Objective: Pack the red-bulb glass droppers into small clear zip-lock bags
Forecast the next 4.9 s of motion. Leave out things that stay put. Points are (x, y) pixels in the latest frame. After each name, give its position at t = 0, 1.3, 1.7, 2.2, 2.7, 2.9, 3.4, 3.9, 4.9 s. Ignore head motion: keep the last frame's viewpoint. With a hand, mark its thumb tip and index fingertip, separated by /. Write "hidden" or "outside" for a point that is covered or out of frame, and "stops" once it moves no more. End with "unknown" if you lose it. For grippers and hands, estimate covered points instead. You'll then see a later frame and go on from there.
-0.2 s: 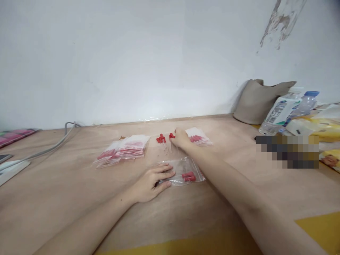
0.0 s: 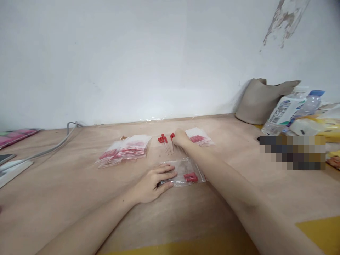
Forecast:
red-bulb glass dropper: (175, 141) (185, 172) stops
red-bulb glass dropper: hidden (179, 143) (179, 143) (179, 142) (209, 151) (194, 160) (185, 169) (182, 168) (182, 169)
red-bulb glass dropper: hidden (175, 143) (175, 143) (175, 143) (175, 143) (175, 143) (175, 143) (175, 143) (210, 141)
left hand: (172, 184)/(179, 173) (172, 184)/(179, 168) (172, 184)/(179, 171) (172, 185)/(178, 172) (171, 184)/(178, 171) (171, 183)/(177, 165) stops
right hand: (173, 139)/(175, 135) (193, 168)/(192, 169) (197, 146)/(195, 147) (179, 141)/(178, 133) (209, 147)/(214, 143) (202, 152)/(201, 152) (196, 161)/(196, 162) (194, 165)/(192, 164) (209, 137)/(215, 128)

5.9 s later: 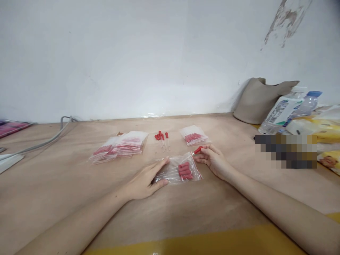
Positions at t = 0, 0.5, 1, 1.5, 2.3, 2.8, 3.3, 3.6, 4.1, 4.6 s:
clear zip-lock bag: (178, 169) (178, 168) (177, 168) (178, 167) (187, 135) (192, 135) (196, 134) stops
clear zip-lock bag: hidden hidden hidden hidden (131, 138) (132, 138) (145, 153) (154, 164) (154, 175) (159, 169)
red-bulb glass dropper: (191, 154) (185, 158) (177, 162) (177, 163) hidden hidden hidden hidden hidden hidden
red-bulb glass dropper: (167, 140) (167, 140) (167, 140) (167, 140) (167, 140) (167, 140) (167, 140) (167, 140) (167, 138) (197, 150)
left hand: (166, 181)/(170, 158) (166, 180)/(171, 159) (167, 180)/(173, 160) (166, 180)/(173, 163) (165, 176)/(169, 164) (137, 146)/(137, 137) unknown
right hand: (200, 149)/(202, 150) (194, 159)/(194, 158) (186, 156)/(184, 158) (192, 149)/(191, 155) (188, 135)/(188, 136) (177, 148)/(175, 143) (182, 143)/(182, 142) (181, 142)/(179, 144) (169, 138)/(169, 133) (195, 146)/(201, 136)

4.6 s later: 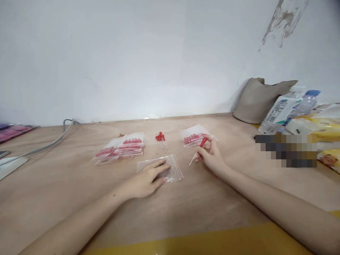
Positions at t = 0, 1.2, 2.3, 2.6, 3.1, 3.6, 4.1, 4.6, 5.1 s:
clear zip-lock bag: (160, 169) (163, 168) (171, 168) (171, 167) (173, 167) (171, 168) (172, 167) stops
red-bulb glass dropper: (198, 151) (179, 169) (180, 172) (176, 174) stops
red-bulb glass dropper: hidden hidden hidden hidden hidden hidden (175, 138) (180, 132) (202, 152)
left hand: (167, 179)/(172, 165) (169, 177)/(175, 165) (164, 181)/(170, 169) (164, 180)/(171, 169) (163, 178)/(171, 173) stops
right hand: (196, 146)/(202, 136) (184, 172)/(186, 167) (188, 169)/(189, 169) (186, 170)/(189, 170) (186, 157)/(187, 153) (159, 143)/(164, 136) (172, 142)/(174, 139) (177, 137)/(179, 129) (200, 148)/(207, 141)

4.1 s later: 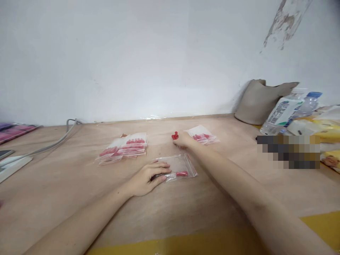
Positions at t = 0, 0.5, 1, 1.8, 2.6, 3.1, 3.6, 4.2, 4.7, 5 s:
red-bulb glass dropper: (177, 138) (183, 133) (205, 152) (183, 170) (178, 171) stops
red-bulb glass dropper: (175, 140) (174, 144) (174, 144) (174, 144) (163, 154) (202, 128) (194, 156) (179, 165) (179, 168) (179, 168)
left hand: (166, 177)/(174, 172) (165, 178)/(175, 172) (164, 178)/(175, 171) (165, 178)/(175, 167) (165, 179)/(169, 173) (165, 178)/(171, 170) (165, 178)/(174, 166) (165, 179)/(174, 165) (165, 179)/(166, 174) (165, 180)/(171, 168)
right hand: (174, 142)/(176, 139) (179, 137)/(181, 129) (202, 148)/(209, 141) (193, 169)/(190, 168) (162, 155)/(162, 148) (199, 126)/(198, 125) (201, 150)/(205, 149) (189, 162)/(189, 164) (172, 141)/(175, 140) (169, 139)/(171, 138)

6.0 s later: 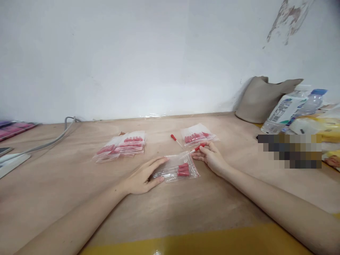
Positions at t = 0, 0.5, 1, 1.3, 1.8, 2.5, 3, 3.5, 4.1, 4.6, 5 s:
red-bulb glass dropper: (193, 151) (180, 162) (176, 163) (173, 164) stops
red-bulb glass dropper: (177, 141) (177, 141) (177, 141) (177, 141) (177, 141) (200, 132) (199, 147) (195, 151) (183, 158) (175, 161) (174, 162)
right hand: (198, 147)/(202, 145) (190, 159)/(186, 160) (187, 158)/(190, 161) (187, 160)/(188, 163) (187, 144)/(186, 146) (202, 124)/(204, 118) (201, 141)/(209, 140) (200, 147)/(205, 145) (190, 158)/(192, 156) (185, 157)/(182, 158) (186, 160)/(185, 158)

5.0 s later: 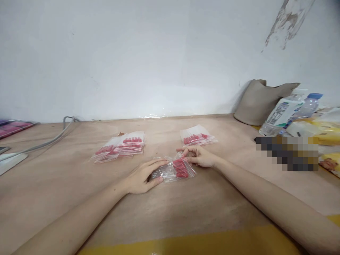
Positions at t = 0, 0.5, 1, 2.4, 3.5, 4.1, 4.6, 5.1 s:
clear zip-lock bag: (173, 169) (173, 169) (174, 167) (195, 136) (167, 139) (169, 138) (167, 139) (169, 133)
empty clear zip-lock bag: hidden hidden hidden (167, 152) (145, 140) stops
small stack of filled bags: (198, 137) (198, 137) (198, 137) (198, 137) (170, 143) (171, 143) (169, 143) (173, 142)
left hand: (163, 178)/(171, 162) (162, 178)/(170, 163) (158, 169)/(165, 161) (171, 165)/(172, 156) (135, 149)/(139, 145) (144, 148)/(143, 146) (140, 150)/(146, 145) (138, 145)/(137, 135)
right hand: (185, 161)/(184, 159) (183, 158)/(183, 152) (184, 160)/(188, 156) (196, 148)/(194, 135) (166, 149)/(161, 140) (165, 147)/(163, 141) (169, 147)/(163, 142) (166, 129)/(161, 134)

